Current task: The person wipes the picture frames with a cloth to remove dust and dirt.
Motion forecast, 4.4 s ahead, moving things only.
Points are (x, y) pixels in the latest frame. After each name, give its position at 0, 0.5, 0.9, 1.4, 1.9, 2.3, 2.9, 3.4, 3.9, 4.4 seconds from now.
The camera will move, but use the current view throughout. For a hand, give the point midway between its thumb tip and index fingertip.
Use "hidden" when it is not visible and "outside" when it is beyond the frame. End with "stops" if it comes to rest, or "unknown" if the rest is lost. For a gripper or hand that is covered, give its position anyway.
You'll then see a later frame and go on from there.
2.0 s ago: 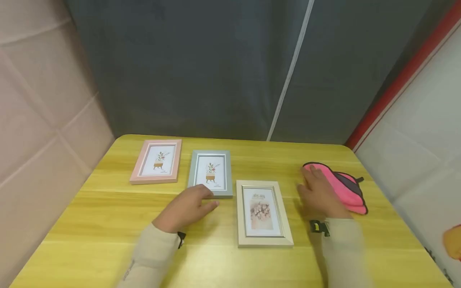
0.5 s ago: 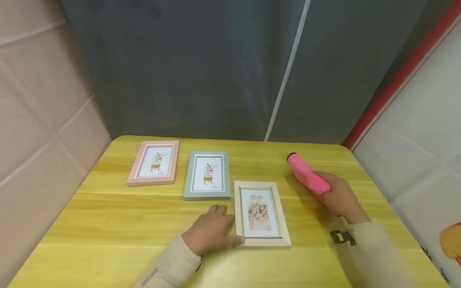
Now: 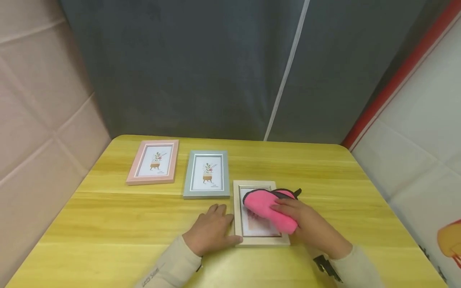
pink and gray cleaning cloth: (272, 208) (273, 222) (273, 216) (268, 197) (266, 191) (271, 214) (273, 215) (267, 193) (267, 189) (271, 217)
right hand: (278, 218) (274, 240) (273, 233) (273, 209) (271, 202) (281, 225) (274, 229) (269, 204) (267, 200) (280, 232)

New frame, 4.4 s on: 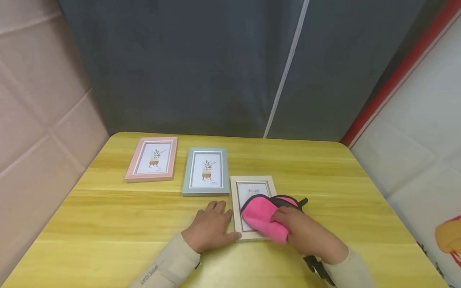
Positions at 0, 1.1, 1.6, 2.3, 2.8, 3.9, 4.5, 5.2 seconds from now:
pink and gray cleaning cloth: (271, 214) (265, 188) (267, 197) (270, 215) (269, 194) (274, 178) (254, 181) (276, 181)
right hand: (279, 229) (267, 198) (274, 205) (275, 230) (271, 208) (273, 184) (248, 194) (275, 192)

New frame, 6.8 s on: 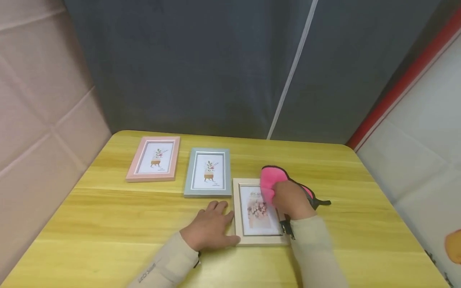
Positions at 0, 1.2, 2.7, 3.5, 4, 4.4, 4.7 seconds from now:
pink and gray cleaning cloth: (281, 184) (273, 183) (284, 183) (259, 187) (283, 184) (270, 185) (259, 187)
right hand: (275, 199) (271, 195) (277, 196) (246, 203) (278, 198) (260, 203) (250, 205)

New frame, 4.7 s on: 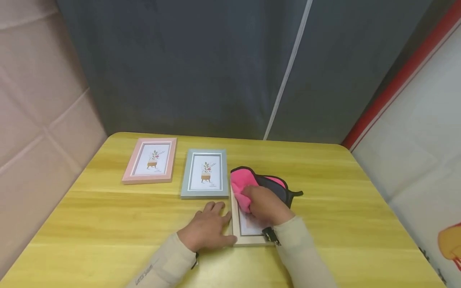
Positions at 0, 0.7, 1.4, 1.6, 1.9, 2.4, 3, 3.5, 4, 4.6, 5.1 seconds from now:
pink and gray cleaning cloth: (256, 187) (253, 204) (253, 219) (254, 208) (251, 192) (251, 186) (253, 224) (253, 211) (250, 190) (248, 200) (252, 222)
right hand: (247, 205) (251, 215) (239, 239) (237, 228) (237, 212) (238, 205) (243, 247) (237, 230) (235, 206) (242, 217) (243, 246)

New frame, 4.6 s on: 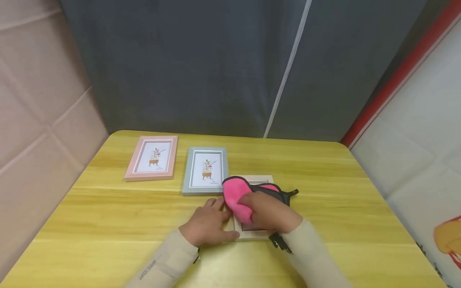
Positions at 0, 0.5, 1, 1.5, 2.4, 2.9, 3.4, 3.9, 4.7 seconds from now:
pink and gray cleaning cloth: (249, 196) (252, 217) (252, 191) (251, 183) (253, 213) (251, 189) (250, 183) (253, 217) (253, 192)
right hand: (243, 213) (244, 241) (240, 213) (239, 201) (239, 233) (238, 206) (237, 196) (243, 237) (238, 211)

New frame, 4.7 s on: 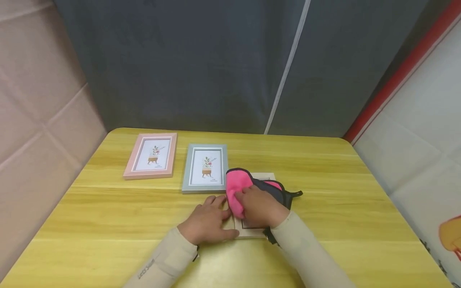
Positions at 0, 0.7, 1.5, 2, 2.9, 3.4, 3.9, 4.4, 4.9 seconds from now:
pink and gray cleaning cloth: (254, 190) (256, 194) (263, 218) (279, 213) (273, 215) (269, 212) (261, 217) (278, 213) (260, 217)
left hand: (236, 222) (233, 217) (234, 209) (236, 208) (236, 208) (234, 210) (230, 212) (236, 208) (227, 215)
right hand: (239, 209) (255, 206) (253, 238) (273, 233) (268, 237) (267, 232) (253, 235) (274, 234) (250, 236)

